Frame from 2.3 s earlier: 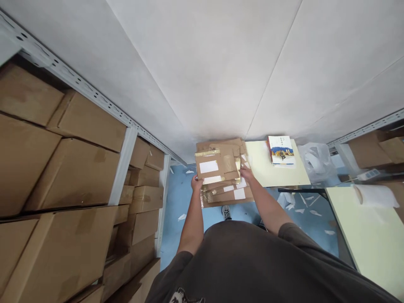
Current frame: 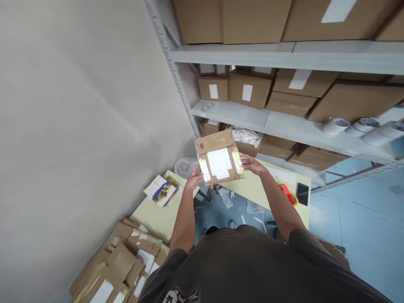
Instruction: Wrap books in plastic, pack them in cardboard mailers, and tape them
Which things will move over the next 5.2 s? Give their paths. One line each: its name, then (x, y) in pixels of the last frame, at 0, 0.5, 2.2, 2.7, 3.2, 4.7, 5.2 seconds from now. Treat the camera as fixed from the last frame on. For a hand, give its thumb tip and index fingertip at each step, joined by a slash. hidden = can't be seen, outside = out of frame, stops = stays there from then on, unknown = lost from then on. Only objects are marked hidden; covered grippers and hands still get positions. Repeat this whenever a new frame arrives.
small cardboard box with white labels: (219, 158) (243, 160) (256, 168) (258, 170) (255, 169) (252, 175) (254, 176)
left hand: (204, 174)/(201, 165) (226, 164)/(227, 156) (247, 164)/(246, 156) (249, 171)/(248, 163) (246, 167)/(245, 163) (248, 180)/(249, 168) (250, 177)/(250, 168)
right hand: (241, 167)/(240, 159) (261, 173)/(262, 167) (271, 175)/(275, 169) (271, 173)/(270, 172) (271, 171)/(267, 171) (259, 184)/(265, 177) (262, 184)/(266, 178)

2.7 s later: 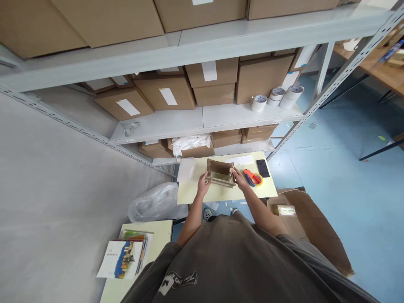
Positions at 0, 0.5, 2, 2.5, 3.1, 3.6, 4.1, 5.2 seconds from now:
orange and blue tape dispenser: (253, 178) (253, 178) (253, 178) (253, 178) (252, 177) hidden hidden (228, 178)
left hand: (213, 180)/(209, 171) (209, 177)/(206, 173) (216, 187)/(213, 173) (217, 182)/(214, 173) (219, 182)/(214, 173) (221, 182)/(215, 173) (221, 182)/(216, 174) (219, 168)/(218, 169)
right hand: (232, 170)/(232, 167) (231, 168)/(229, 167) (228, 184)/(230, 174) (231, 182)/(232, 174) (250, 184)/(250, 178) unknown

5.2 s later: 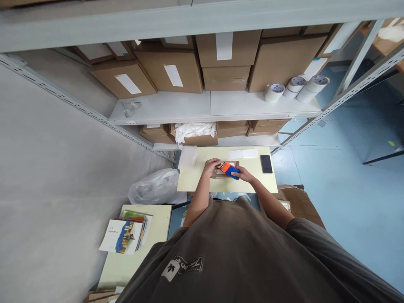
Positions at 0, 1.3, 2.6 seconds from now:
orange and blue tape dispenser: (230, 171) (228, 167) (264, 167)
left hand: (222, 160)/(220, 161) (212, 170)/(210, 170) (216, 164)/(216, 165)
right hand: (231, 173)/(232, 172) (227, 169)/(232, 167) (262, 169)/(267, 167)

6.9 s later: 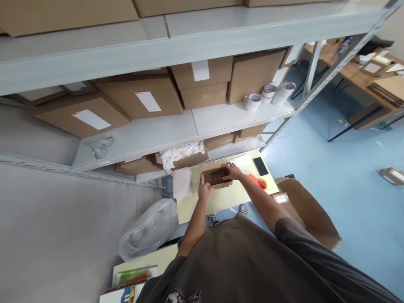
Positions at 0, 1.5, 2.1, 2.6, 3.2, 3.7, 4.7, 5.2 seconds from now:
small cardboard box with white labels: (217, 175) (223, 182) (223, 182) (225, 179) (228, 180) (230, 182) stops
white plastic-wrapped packet: (182, 183) (182, 183) (182, 183) (182, 183) (182, 183) (184, 182) (177, 179) (199, 170)
left hand: (213, 188)/(211, 188) (224, 192)/(222, 192) (224, 192)/(222, 192) (223, 191)/(223, 190) (210, 188)/(209, 183) (182, 190)/(177, 185) (179, 190)/(174, 187) (198, 182)/(190, 175)
right hand: (225, 180)/(223, 166) (257, 168)/(263, 163) (261, 159)/(265, 155) (258, 161)/(261, 154) (231, 170)/(231, 160) (193, 186)/(195, 176) (184, 182)/(186, 172) (209, 170)/(208, 164)

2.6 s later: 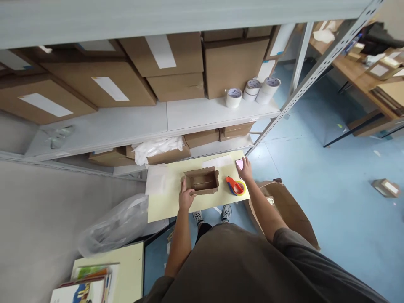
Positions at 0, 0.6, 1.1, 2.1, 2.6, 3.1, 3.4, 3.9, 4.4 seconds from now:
white plastic-wrapped packet: (156, 179) (156, 179) (158, 180) (149, 177) (166, 170) (202, 173) (205, 174) (202, 184) (199, 184)
left hand: (195, 194)/(195, 192) (179, 191)/(179, 185) (152, 189)/(149, 183) (147, 190)/(144, 186) (160, 185)/(156, 175) (196, 184)/(194, 175) (196, 187)/(196, 180) (192, 196)/(192, 190) (191, 196)/(192, 195)
right hand: (237, 165)/(241, 157) (202, 173)/(205, 163) (163, 186)/(168, 175) (154, 181)/(159, 170) (173, 173)/(175, 165) (211, 178)/(210, 171) (214, 175)/(212, 167) (209, 178)/(201, 172) (204, 181)/(201, 177)

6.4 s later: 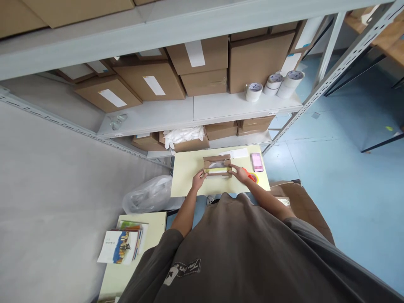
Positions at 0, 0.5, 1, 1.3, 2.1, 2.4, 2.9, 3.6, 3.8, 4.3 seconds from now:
small cardboard box with white labels: (217, 167) (218, 167) (217, 168) (210, 167) (212, 168) (215, 170) (215, 172) (214, 174) stops
orange and blue tape dispenser: (251, 177) (251, 177) (251, 177) (251, 177) (245, 175) (245, 176) (240, 170) (220, 174) stops
left hand: (206, 175)/(206, 170) (208, 165)/(207, 155) (210, 171)/(209, 164) (203, 171)/(202, 162) (205, 176)/(203, 163) (208, 179)/(205, 164) (208, 181)/(206, 165) (208, 181)/(206, 166) (205, 174)/(205, 168) (209, 167)/(212, 169)

